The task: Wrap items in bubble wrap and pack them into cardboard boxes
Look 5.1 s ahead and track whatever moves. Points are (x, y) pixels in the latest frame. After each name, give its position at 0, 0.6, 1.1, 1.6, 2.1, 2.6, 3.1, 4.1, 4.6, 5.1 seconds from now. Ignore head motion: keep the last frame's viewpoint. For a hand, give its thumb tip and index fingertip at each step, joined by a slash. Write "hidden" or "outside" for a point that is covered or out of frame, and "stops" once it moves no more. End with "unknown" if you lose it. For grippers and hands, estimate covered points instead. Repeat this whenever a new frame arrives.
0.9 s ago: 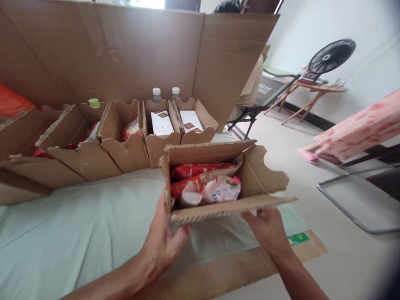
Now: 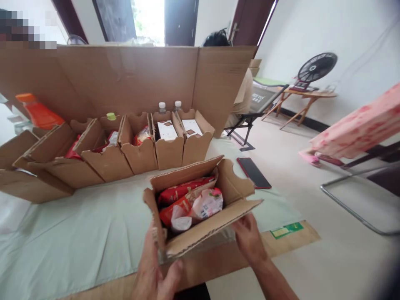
cardboard box with red snack packets: (197, 207) (245, 171) (231, 143) (216, 132) stops
cardboard box with white carton: (195, 136) (195, 136) (195, 136) (195, 136) (195, 138) (210, 201) (192, 190) (158, 163) stops
left hand: (175, 251)/(161, 215) (219, 239)/(231, 217) (201, 238)/(207, 215) (206, 238)/(207, 216) (193, 226)/(197, 209) (159, 251)/(154, 225) (174, 246)/(154, 211) (106, 207)/(108, 191) outside outside
right hand: (228, 210)/(224, 196) (256, 202)/(252, 186) (230, 165)/(231, 159) (233, 152)/(234, 150) (202, 147)/(198, 148) unknown

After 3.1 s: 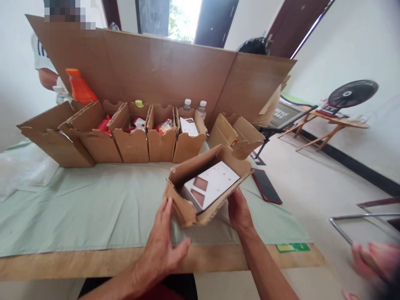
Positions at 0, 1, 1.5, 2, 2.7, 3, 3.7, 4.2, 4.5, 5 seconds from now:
cardboard box with white carton: (208, 186) (180, 154) stops
bubble wrap strip: hidden hidden (32, 165) (26, 195) (124, 212) (153, 205) (149, 214) (110, 215) (110, 206) (116, 201)
left hand: (182, 233)/(170, 197) (126, 184)/(129, 170) (36, 159)/(29, 155) (7, 208)/(29, 187) (89, 205)/(90, 167) (124, 218)/(122, 217) (102, 224)/(102, 223) (77, 256)/(96, 239) (82, 255)/(100, 230) (93, 247)/(107, 232)

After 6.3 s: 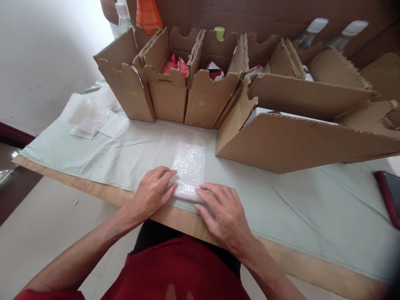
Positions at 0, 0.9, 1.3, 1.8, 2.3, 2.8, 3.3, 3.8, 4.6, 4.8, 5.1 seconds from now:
cardboard box with white carton: (303, 127) (303, 127) (303, 127) (303, 136) (301, 131) (292, 139) (289, 138) (240, 168) (329, 157) (332, 160) (343, 161)
bubble wrap strip: (189, 173) (189, 189) (208, 211) outside (253, 117) (250, 120) (247, 124) (197, 165) hidden hidden hidden
left hand: (172, 182)/(176, 175) (181, 200)/(180, 186) (206, 214)/(198, 201) (263, 137)/(272, 120) (257, 149)/(270, 115) (244, 149)/(234, 118) (246, 153)/(239, 128) (205, 195)/(202, 163) (300, 239)/(307, 192) (308, 250)/(327, 204) (315, 254)/(336, 210)
right hand: (199, 199)/(194, 191) (201, 199)/(196, 189) (226, 222)/(220, 202) outside (260, 99)/(264, 103) (252, 116)/(258, 124) (353, 160)/(359, 149) (301, 197)/(296, 168) outside outside outside

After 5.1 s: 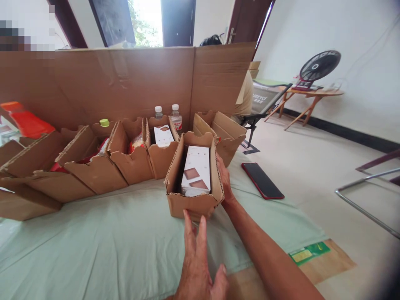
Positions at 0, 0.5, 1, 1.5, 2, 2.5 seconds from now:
cardboard box with white carton: (195, 177) (202, 161) (198, 143) (198, 138) stops
cardboard box with white carton: (162, 146) (162, 146) (162, 146) (162, 146) (142, 186) (150, 244)
left hand: (214, 266)/(200, 217) (224, 229)/(212, 192) (219, 186)/(209, 164) (155, 265)/(159, 243) (132, 287)/(140, 271) outside/(90, 288)
right hand: (216, 161)/(209, 150) (222, 169)/(212, 171) (224, 169)/(215, 170) (183, 160)/(181, 143) (159, 206)/(155, 209) (199, 195)/(194, 194)

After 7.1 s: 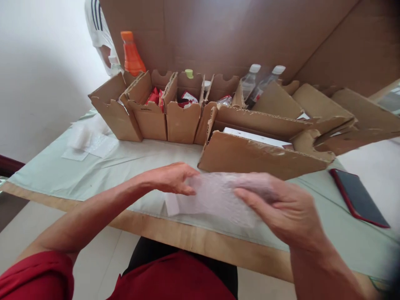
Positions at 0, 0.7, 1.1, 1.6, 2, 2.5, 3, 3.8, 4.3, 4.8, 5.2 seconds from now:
bubble wrap strip: (216, 198) (215, 198) (212, 202) (210, 202) (199, 209) (176, 217) (173, 216) (177, 182) (176, 179) (175, 184) (178, 185)
left hand: (193, 194)/(198, 192) (192, 196)/(196, 171) (193, 214)/(196, 188) (164, 188)/(155, 184) (158, 167)/(159, 160) (150, 192)/(167, 182) (156, 197)/(168, 195) (159, 206)/(166, 192) (162, 201)/(164, 182) (163, 201)/(167, 190) (166, 207)/(169, 196)
right hand: (237, 189)/(233, 183) (240, 205)/(240, 188) (242, 223)/(240, 203) (258, 206)/(258, 203) (236, 242)/(235, 217) (182, 274)/(174, 247) (180, 264)/(174, 246) (197, 223)/(193, 193) (185, 209)/(176, 205) (189, 202)/(184, 196) (184, 204)/(178, 200)

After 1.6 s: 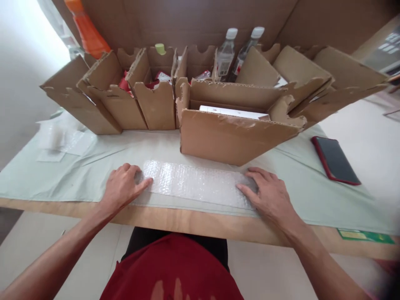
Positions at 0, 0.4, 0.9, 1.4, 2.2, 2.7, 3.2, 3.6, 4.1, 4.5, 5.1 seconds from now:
bubble wrap strip: (195, 183) (181, 191) (160, 202) (157, 202) (158, 168) (158, 165) (156, 170) (159, 172) (162, 164) (157, 181) (166, 178)
left hand: (147, 176)/(140, 174) (137, 156)/(137, 149) (131, 182)/(146, 170) (139, 186)/(152, 183) (141, 194)/(148, 180) (146, 189)/(145, 171) (146, 189)/(150, 178) (148, 194)/(151, 183) (144, 174)/(144, 165) (153, 186)/(159, 174) (161, 185)/(163, 174)
right hand: (240, 180)/(242, 178) (216, 216)/(217, 193) (166, 251)/(159, 229) (162, 243)/(159, 228) (172, 204)/(172, 177) (169, 193)/(160, 190) (169, 186)/(164, 181) (167, 188)/(160, 186) (171, 178)/(165, 174) (168, 188)/(166, 181) (166, 197)/(172, 169)

